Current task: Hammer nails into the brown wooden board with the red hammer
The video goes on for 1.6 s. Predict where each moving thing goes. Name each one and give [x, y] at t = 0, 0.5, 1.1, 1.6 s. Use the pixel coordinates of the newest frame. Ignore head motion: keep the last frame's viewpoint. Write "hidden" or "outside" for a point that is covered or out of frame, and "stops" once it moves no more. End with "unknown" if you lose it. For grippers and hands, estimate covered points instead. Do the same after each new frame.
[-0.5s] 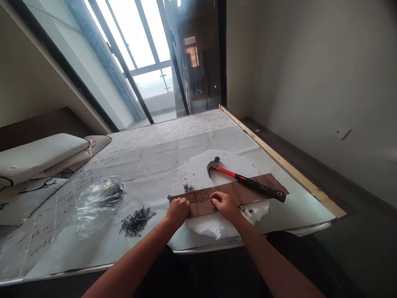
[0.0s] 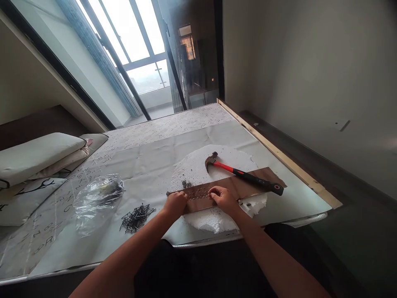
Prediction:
small dark nail: hidden hidden [183, 197] [175, 189]

